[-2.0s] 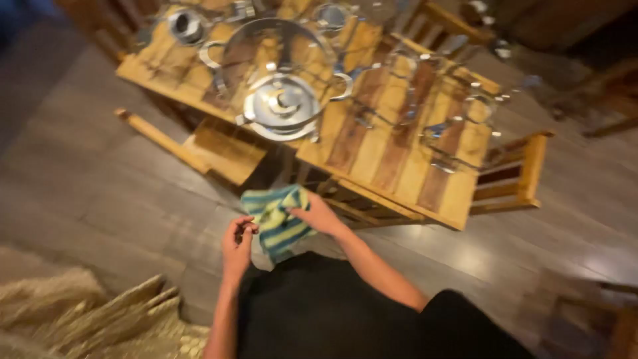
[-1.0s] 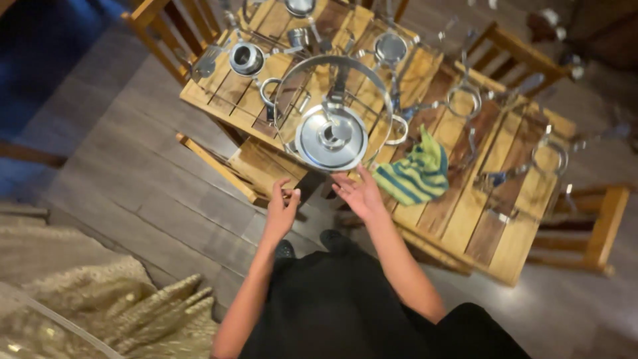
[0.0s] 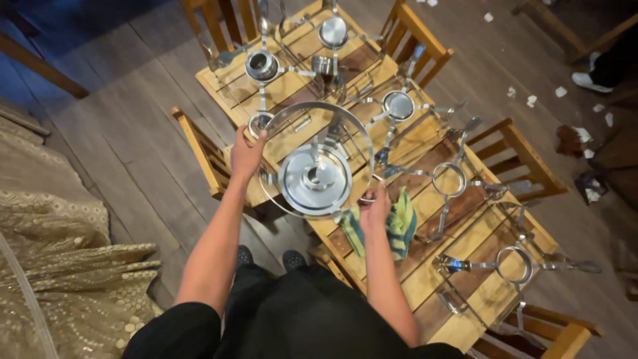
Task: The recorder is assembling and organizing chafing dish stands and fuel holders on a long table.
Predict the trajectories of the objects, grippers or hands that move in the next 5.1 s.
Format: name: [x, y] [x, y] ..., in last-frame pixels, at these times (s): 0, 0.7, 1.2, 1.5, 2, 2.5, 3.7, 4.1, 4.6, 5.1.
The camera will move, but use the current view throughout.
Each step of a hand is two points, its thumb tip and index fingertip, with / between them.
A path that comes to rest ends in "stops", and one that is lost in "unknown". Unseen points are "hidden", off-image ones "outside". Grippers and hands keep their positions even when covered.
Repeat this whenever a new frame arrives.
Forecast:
round steel chafing stand with handles: [316, 168] [203, 212] [14, 280] [9, 238] outside outside outside outside stops
left hand: [265, 136]/[245, 127] [94, 259]/[95, 257] outside outside outside outside outside outside outside outside
right hand: [383, 182]/[377, 192] [269, 176]/[265, 185] [43, 204]/[47, 205] [40, 162]/[43, 166] outside outside outside outside outside outside

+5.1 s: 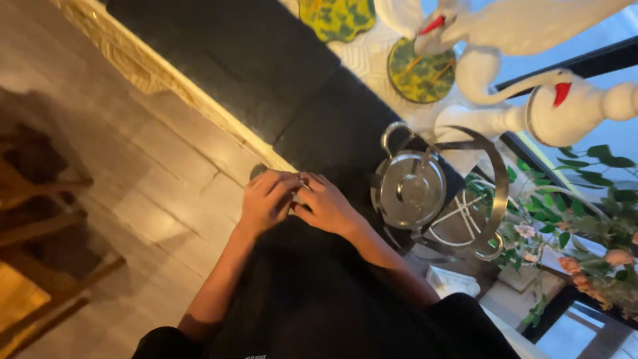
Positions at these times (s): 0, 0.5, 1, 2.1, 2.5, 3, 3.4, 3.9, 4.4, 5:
left hand: [290, 190]/[295, 179] [342, 211]/[352, 201] [365, 206]/[378, 199] [381, 189]/[365, 184] [388, 201]/[377, 188] [321, 218]/[312, 202] [357, 209]/[353, 187] [365, 200]/[362, 184] [255, 201]/[245, 186] [82, 283]/[57, 282]
right hand: [294, 209]/[297, 194] [338, 227]/[341, 215] [358, 223]/[360, 212] [437, 231]/[437, 225] [431, 238]/[432, 232] [383, 212]/[390, 192] [378, 224]/[371, 210] [387, 225]/[387, 214] [273, 201]/[266, 192] [23, 276]/[10, 275]

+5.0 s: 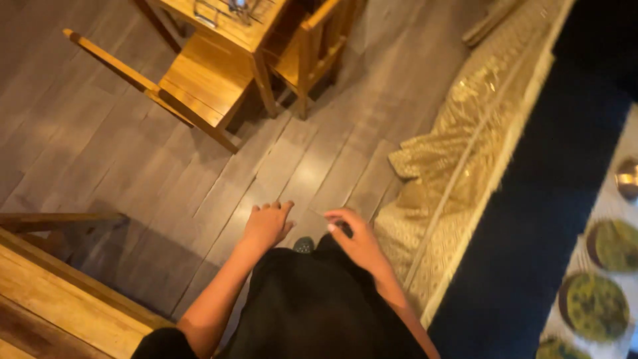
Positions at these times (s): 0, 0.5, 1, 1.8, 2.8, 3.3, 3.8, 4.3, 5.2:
rectangular steel chafing stand: [227, 10] [227, 10] [227, 10] [227, 10] [227, 10] [227, 10] [227, 10] [227, 10] [274, 14]
left hand: [292, 225]/[289, 204] [300, 94]/[290, 76] [268, 31]/[257, 20] outside outside outside outside outside outside
right hand: [329, 228]/[326, 216] [346, 82]/[339, 75] [318, 13]/[313, 14] outside outside outside outside outside outside

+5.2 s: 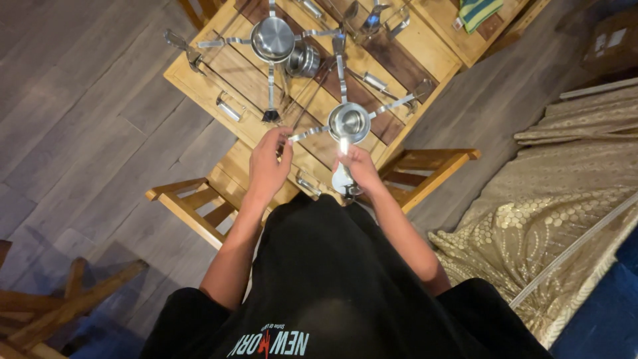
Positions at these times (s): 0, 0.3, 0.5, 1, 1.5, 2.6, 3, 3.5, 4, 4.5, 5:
rectangular steel chafing stand: [349, 126] [354, 133] [352, 131] [353, 133] [352, 143] [447, 279] outside outside outside outside outside
steel fuel holder with lid handle: [349, 123] [355, 131] [354, 130] [354, 131] [357, 141] [498, 341] outside outside outside outside outside
left hand: [290, 142]/[290, 130] [298, 146]/[298, 137] [299, 145]/[300, 137] [295, 145]/[296, 135] [295, 146]/[296, 154] [460, 301]/[440, 316] outside outside outside outside outside
right hand: [338, 153]/[334, 153] [343, 161]/[344, 154] [345, 161]/[346, 151] [348, 163]/[346, 159] [349, 173]/[348, 168] [441, 335]/[436, 328] outside outside outside outside outside

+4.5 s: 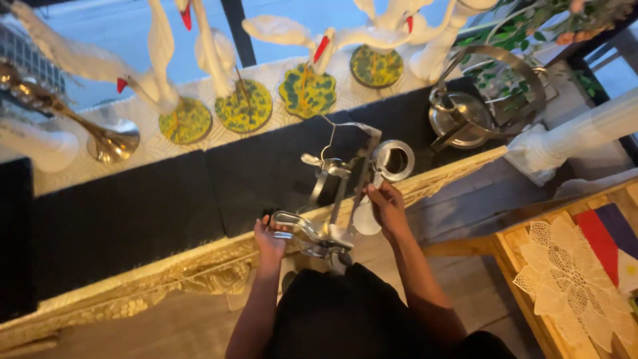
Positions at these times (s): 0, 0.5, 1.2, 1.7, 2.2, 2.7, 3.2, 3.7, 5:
rectangular steel chafing stand: [329, 187] [324, 185] [300, 193] [300, 185] [284, 189] [296, 176] [346, 165] [359, 151] [364, 150]
steel fuel holder with lid handle: [394, 161] [343, 158] [326, 162] [370, 166] [323, 163] [334, 167] [426, 136] [454, 133] [367, 145]
left hand: [257, 218]/[266, 220] [269, 213]/[272, 204] [297, 218]/[296, 205] [294, 204]/[277, 202] [258, 204]/[253, 199] [263, 176]/[260, 173] [323, 160]/[320, 159] [346, 154]/[344, 157] [353, 158]/[356, 160]
right hand: [369, 186]/[365, 191] [333, 193]/[336, 197] [327, 202]/[319, 191] [364, 197]/[362, 194] [329, 182]/[336, 184] [347, 186]/[353, 192] [431, 157]/[425, 151] [463, 152]/[455, 151] [386, 152]/[389, 162]

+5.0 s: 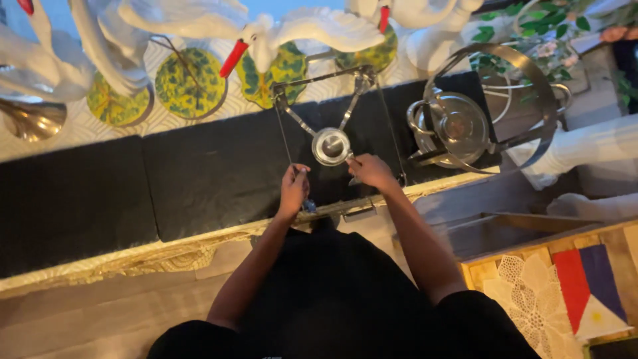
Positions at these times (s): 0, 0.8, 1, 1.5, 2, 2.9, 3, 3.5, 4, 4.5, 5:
left hand: [304, 169]/[307, 170] [276, 209]/[264, 191] [249, 237]/[239, 218] outside outside outside outside outside outside outside outside
right hand: [346, 163]/[350, 174] [354, 212]/[358, 203] [314, 242]/[310, 238] [285, 322]/[279, 319] outside outside outside outside outside outside outside

